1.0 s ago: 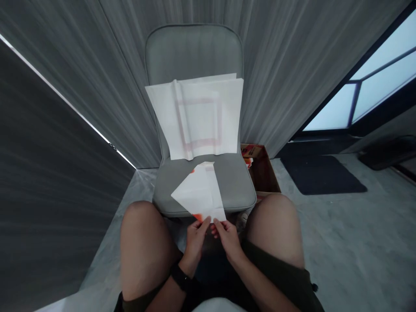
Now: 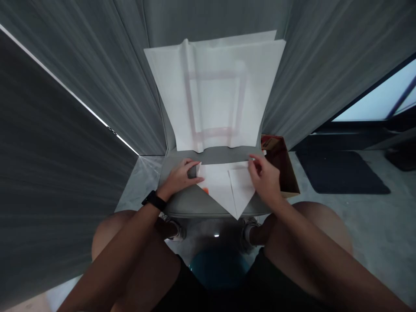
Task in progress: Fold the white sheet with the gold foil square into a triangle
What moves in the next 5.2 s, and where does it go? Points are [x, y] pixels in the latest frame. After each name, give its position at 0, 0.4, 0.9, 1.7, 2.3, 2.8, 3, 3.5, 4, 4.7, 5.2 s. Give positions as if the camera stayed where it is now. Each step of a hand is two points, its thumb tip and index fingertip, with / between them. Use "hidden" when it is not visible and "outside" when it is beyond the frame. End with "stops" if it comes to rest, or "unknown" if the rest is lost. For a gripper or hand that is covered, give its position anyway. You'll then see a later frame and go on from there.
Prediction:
folded white paper with orange marks: [231, 185] [230, 184] [229, 184] [230, 182] [230, 181] [229, 181] [228, 181] [228, 179] stops
left hand: [202, 179]/[200, 164] [199, 178]/[199, 165] [194, 176]/[199, 165] [192, 173]/[199, 168] [192, 171]/[196, 164] [192, 169]/[195, 161] [191, 168]/[195, 162] [190, 170]/[195, 165] [190, 170]/[193, 162] [192, 165]/[193, 161] [192, 165]/[195, 163]
right hand: [248, 163]/[246, 158] [198, 176]/[202, 171] [201, 173]/[202, 168] [202, 173]/[199, 167] [200, 172]/[197, 169] [199, 174]/[196, 171] [198, 176]/[193, 171] [198, 175]/[193, 172] stops

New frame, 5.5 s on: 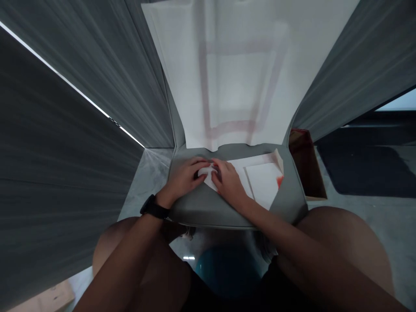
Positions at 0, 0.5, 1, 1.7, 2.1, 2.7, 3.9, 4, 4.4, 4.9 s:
left hand: [207, 173]/[212, 165] [203, 181]/[212, 170] [204, 182]/[212, 171] [207, 188]/[209, 169] [208, 183]/[205, 163] stops
right hand: [213, 172]/[209, 162] [215, 179]/[207, 167] [211, 180]/[210, 168] [209, 187]/[215, 167] [212, 183]/[215, 168] [215, 186]/[214, 173] [213, 189]/[210, 173] [214, 190]/[210, 174] [213, 189]/[210, 176] [213, 185]/[213, 173]

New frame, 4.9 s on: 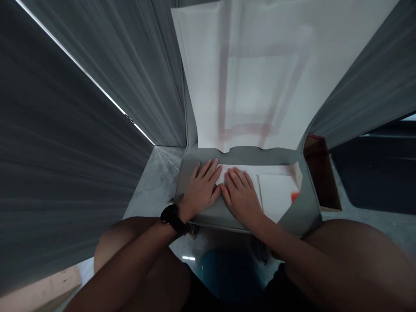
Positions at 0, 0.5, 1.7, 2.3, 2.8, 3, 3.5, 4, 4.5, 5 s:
left hand: [220, 185]/[222, 168] [220, 186]/[224, 170] [300, 173]/[296, 159] [293, 174]/[296, 162] [291, 170]/[297, 165] [290, 172]/[299, 168] [291, 173]/[297, 170] [288, 181]/[294, 175] [288, 182]/[298, 176] [290, 186]/[298, 178]
right hand: [222, 186]/[223, 174] [223, 187]/[218, 174] [292, 177]/[290, 170] [303, 177]/[304, 172] [298, 175]/[289, 172] [298, 174]/[288, 171] [304, 174]/[303, 160] [303, 177]/[291, 170] stops

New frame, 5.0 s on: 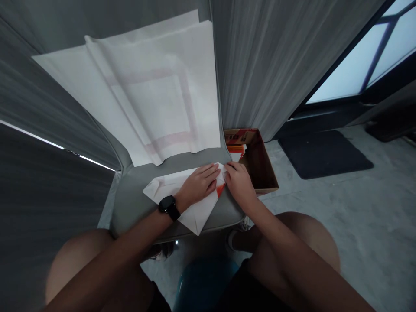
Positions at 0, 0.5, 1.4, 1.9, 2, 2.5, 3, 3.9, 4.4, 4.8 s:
left hand: [215, 182]/[222, 172] [222, 168]/[217, 159] [218, 170]/[219, 163] [218, 172]/[219, 162] [218, 173]/[220, 163] [215, 175]/[222, 167] [216, 180]/[223, 166] [215, 184]/[222, 167] [212, 180]/[218, 166] [218, 172]/[214, 172]
right hand: [228, 172]/[220, 168] [226, 171]/[221, 169] [223, 173]/[217, 167] [228, 169]/[230, 163] [228, 169]/[227, 158] [229, 169]/[220, 164] [226, 164]/[225, 158] [225, 164]/[229, 154] stops

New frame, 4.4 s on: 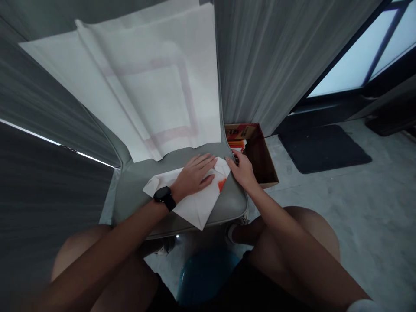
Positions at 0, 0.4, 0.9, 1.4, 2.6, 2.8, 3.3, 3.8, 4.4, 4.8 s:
left hand: [213, 175]/[219, 161] [219, 167]/[215, 167] [213, 167]/[213, 164] [220, 170]/[217, 160] [214, 168]/[214, 160] [214, 169]/[212, 166] [213, 172]/[214, 165] [210, 178]/[217, 165] stops
right hand: [227, 157]/[229, 150] [227, 158]/[228, 151] [227, 158]/[228, 150] [227, 157]/[229, 149] [221, 183]/[220, 173] [222, 178]/[221, 170] [224, 173]/[223, 165] [224, 173]/[222, 162] stops

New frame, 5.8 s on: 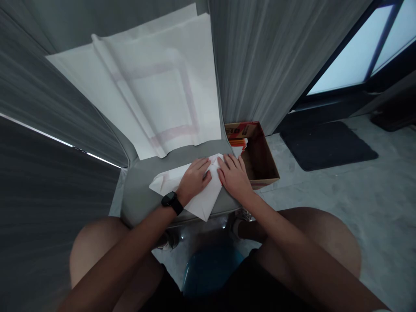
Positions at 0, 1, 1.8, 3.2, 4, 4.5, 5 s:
left hand: [208, 172]/[213, 163] [209, 172]/[215, 163] [209, 172]/[215, 165] [222, 172]/[224, 158] [221, 171]/[221, 155] [223, 172]/[220, 155] [187, 161]/[192, 151]
right hand: [219, 169]/[217, 159] [219, 170]/[214, 160] [218, 171]/[213, 162] [225, 171]/[223, 159] [225, 171]/[228, 158] [234, 160]/[239, 148] [237, 168]/[235, 158]

